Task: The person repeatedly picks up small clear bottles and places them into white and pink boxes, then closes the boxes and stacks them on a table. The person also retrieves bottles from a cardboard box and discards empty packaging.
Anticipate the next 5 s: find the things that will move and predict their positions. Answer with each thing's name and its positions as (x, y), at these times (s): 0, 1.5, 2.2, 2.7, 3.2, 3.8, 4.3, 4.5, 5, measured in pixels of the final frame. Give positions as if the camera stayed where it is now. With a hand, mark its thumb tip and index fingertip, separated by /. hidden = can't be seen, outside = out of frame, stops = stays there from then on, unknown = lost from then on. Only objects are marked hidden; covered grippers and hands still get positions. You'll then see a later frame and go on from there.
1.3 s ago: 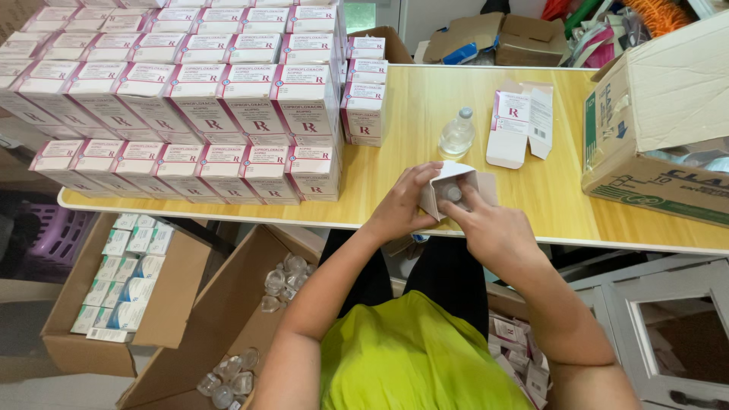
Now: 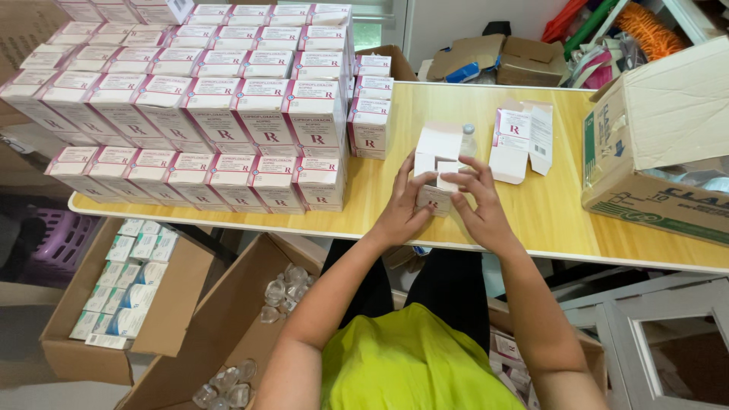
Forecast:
white and pink medicine box: (439, 180) (445, 181) (420, 48) outside outside stops
white paper label: hidden hidden hidden hidden hidden hidden hidden (708, 188) outside
left hand: (430, 206)/(435, 172) (433, 196)/(431, 180) (324, 114)/(294, 68) outside outside (485, 108)/(509, 79) (545, 197)/(548, 157) (527, 188)/(536, 155) (517, 185)/(518, 149)
right hand: (452, 195)/(447, 178) (467, 188)/(456, 183) (431, 91)/(458, 36) outside outside (633, 89)/(633, 73) (727, 162)/outside outside outside

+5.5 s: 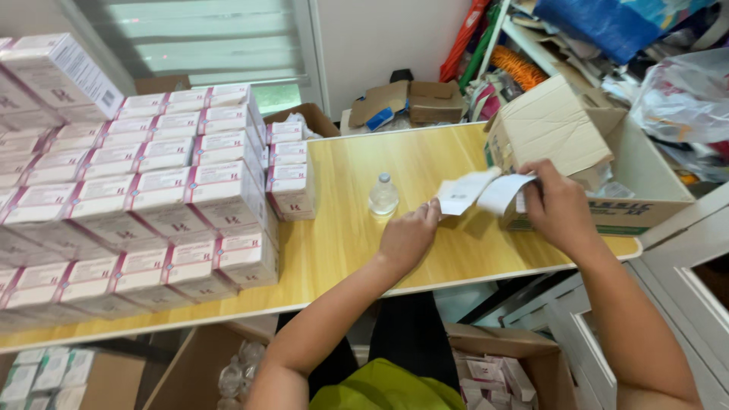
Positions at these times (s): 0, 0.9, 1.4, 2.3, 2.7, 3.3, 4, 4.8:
white and pink medicine box: (465, 191) (461, 221) (461, 221) (461, 221) (461, 221) (466, 229) (379, 169) (358, 162)
small clear bottle: (383, 196) (383, 196) (392, 199) (399, 188) (399, 186) (454, 154) (434, 164) (420, 182)
white paper label: (506, 191) (397, 191) (395, 197) (387, 202) (389, 199) (434, 153) (433, 164) (418, 190)
left hand: (427, 222)/(430, 203) (394, 195)/(388, 178) (402, 182)/(385, 167) (386, 208)/(390, 179) (392, 195)/(389, 174) (450, 199)/(444, 193) (373, 160)/(348, 137) (344, 154)/(364, 147)
right hand: (528, 184)/(525, 172) (413, 191)/(410, 188) (396, 219)/(401, 188) (389, 207)/(399, 177) (391, 210)/(401, 177) (425, 175)/(466, 140) (437, 183)/(433, 154) (415, 202)/(435, 169)

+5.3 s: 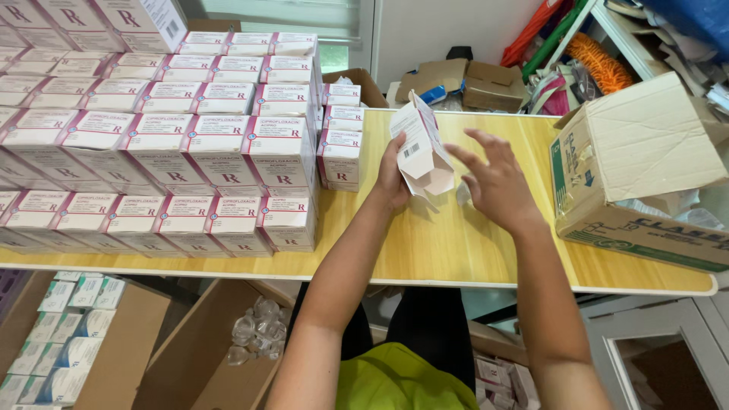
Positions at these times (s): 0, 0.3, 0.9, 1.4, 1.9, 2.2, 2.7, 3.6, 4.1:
white and pink medicine box: (420, 146) (429, 164) (454, 160) (451, 166) (459, 194) (452, 192) (446, 185) (446, 126) (426, 137)
left hand: (402, 133)/(428, 132) (409, 137)/(435, 139) (458, 170)/(439, 117) (451, 157)/(407, 111) (454, 197)/(461, 154) (452, 189)/(441, 135) (447, 175)/(444, 136) (446, 169)/(422, 132) (442, 176)/(406, 115)
right hand: (464, 183)/(448, 146) (446, 187)/(433, 142) (456, 172)/(463, 128) (459, 144)/(473, 125) (500, 126)/(479, 125) (483, 159)/(468, 144) (483, 163)/(452, 146) (460, 172)/(478, 119) (473, 183)/(518, 112)

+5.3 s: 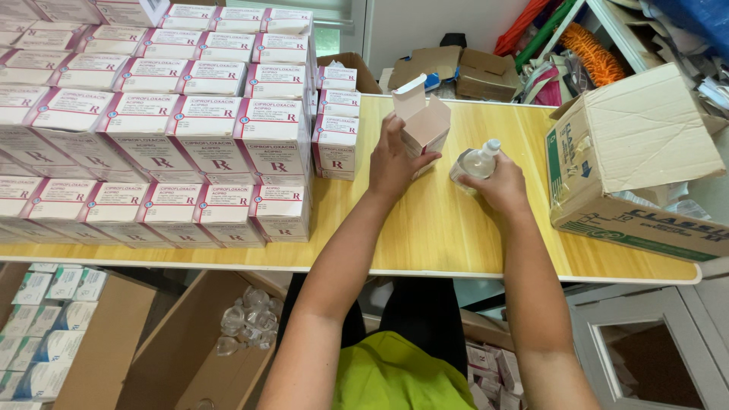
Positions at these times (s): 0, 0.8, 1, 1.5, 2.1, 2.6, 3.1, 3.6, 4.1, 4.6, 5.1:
white and pink medicine box: (423, 128) (430, 128) (430, 131) (435, 135) (445, 149) (445, 151) (447, 153) (449, 158) (448, 156) (451, 153) (448, 150)
small clear bottle: (477, 163) (432, 131) (438, 136) (442, 144) (449, 160) (443, 159) (439, 161) hidden hidden hidden hidden
left hand: (439, 155)/(402, 120) (445, 157)/(412, 134) (447, 158)/(413, 133) (450, 162)/(419, 134) (450, 179)/(430, 143) (450, 178)/(431, 139) (450, 179)/(433, 137) (450, 182)/(440, 143) (452, 179)/(440, 140) (450, 179)/(436, 140) (449, 176)/(428, 134)
right hand: (463, 181)/(481, 158) (431, 145)/(442, 105) (436, 159)/(447, 113) (445, 165)/(447, 122) (464, 177)/(449, 140) (456, 180)/(446, 140) (456, 163)/(459, 141) (459, 169)/(452, 158) (456, 173)/(448, 154) (473, 173)/(445, 145) (460, 163)/(439, 143)

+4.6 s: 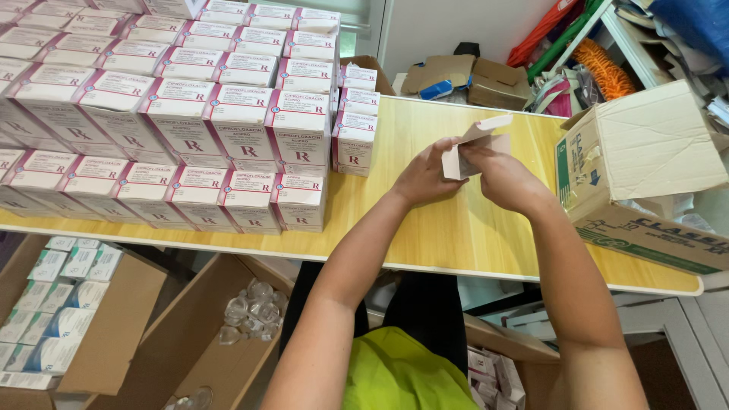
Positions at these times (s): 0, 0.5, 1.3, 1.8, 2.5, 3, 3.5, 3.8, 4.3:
white and pink medicine box: (467, 154) (464, 151) (461, 166) (460, 164) (449, 154) stops
left hand: (464, 180)/(453, 141) (464, 176)/(444, 134) (454, 193)/(465, 149) (452, 189)/(460, 142) (450, 167)/(447, 139) (455, 168)/(434, 126) (455, 170)/(439, 130) (455, 169)/(440, 130) (452, 170)/(446, 141)
right hand: (487, 174)/(462, 146) (475, 164)/(456, 143) (475, 192)/(459, 160) (462, 186)/(458, 160) (488, 120)/(497, 102) (465, 148)/(468, 142) (468, 149)/(465, 143) (470, 149)/(464, 143) (466, 159)/(466, 148)

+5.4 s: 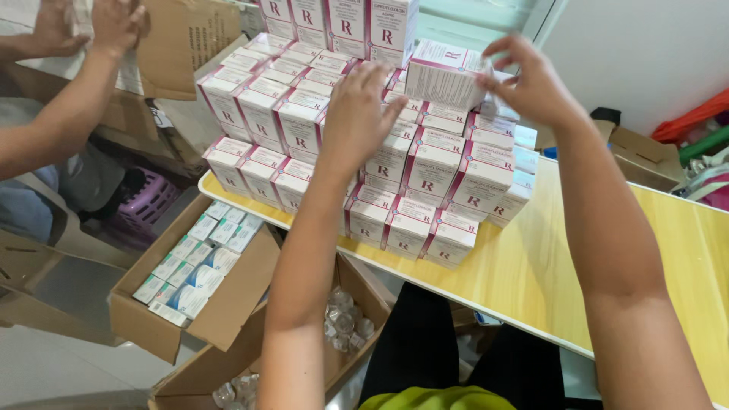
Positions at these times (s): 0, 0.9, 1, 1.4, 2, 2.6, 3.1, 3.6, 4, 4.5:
white and pink medicine box: (447, 75) (570, 59) (617, 100) (616, 244) (602, 243) (602, 239) (641, 256) (480, 24) (448, 29) (427, 15)
left hand: (407, 104)/(386, 66) (575, 104)/(527, 23) (627, 120)/(577, 71) (605, 268)/(590, 218) (591, 259)/(577, 226) (592, 258)/(582, 209) (592, 267)/(667, 276) (403, 53)/outside (382, 61)/(375, 13) (365, 115)/(345, 60)
right hand: (480, 83)/(489, 59) (570, 117)/(627, 39) (618, 153)/(690, 73) (627, 243)/(631, 221) (632, 248)/(626, 223) (606, 280)/(601, 236) (691, 272)/(677, 190) (477, 31)/outside (442, 33)/outside (447, 51)/outside

